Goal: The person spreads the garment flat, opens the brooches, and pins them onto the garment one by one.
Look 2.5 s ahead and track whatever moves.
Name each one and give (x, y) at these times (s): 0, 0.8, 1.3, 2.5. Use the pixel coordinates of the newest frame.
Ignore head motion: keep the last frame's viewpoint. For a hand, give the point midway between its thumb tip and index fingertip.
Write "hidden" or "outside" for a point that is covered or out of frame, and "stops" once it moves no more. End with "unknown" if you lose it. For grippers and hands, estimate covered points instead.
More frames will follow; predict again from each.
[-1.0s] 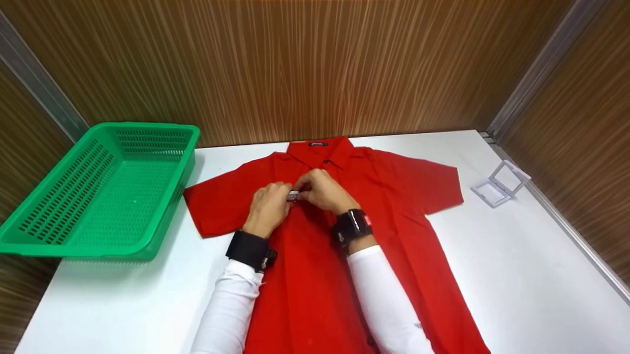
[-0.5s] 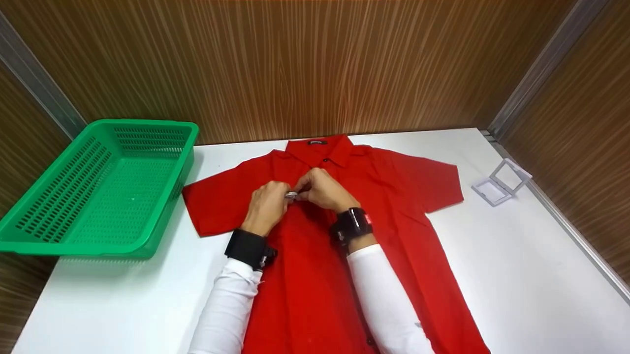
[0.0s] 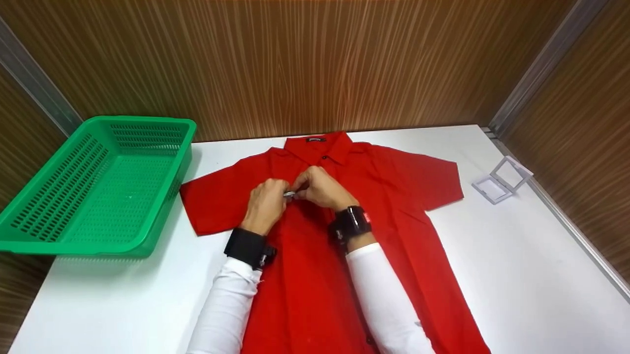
left hand: (291, 194) (291, 204) (292, 203) (259, 194)
right hand: (298, 192) (293, 202) (292, 201) (387, 166)

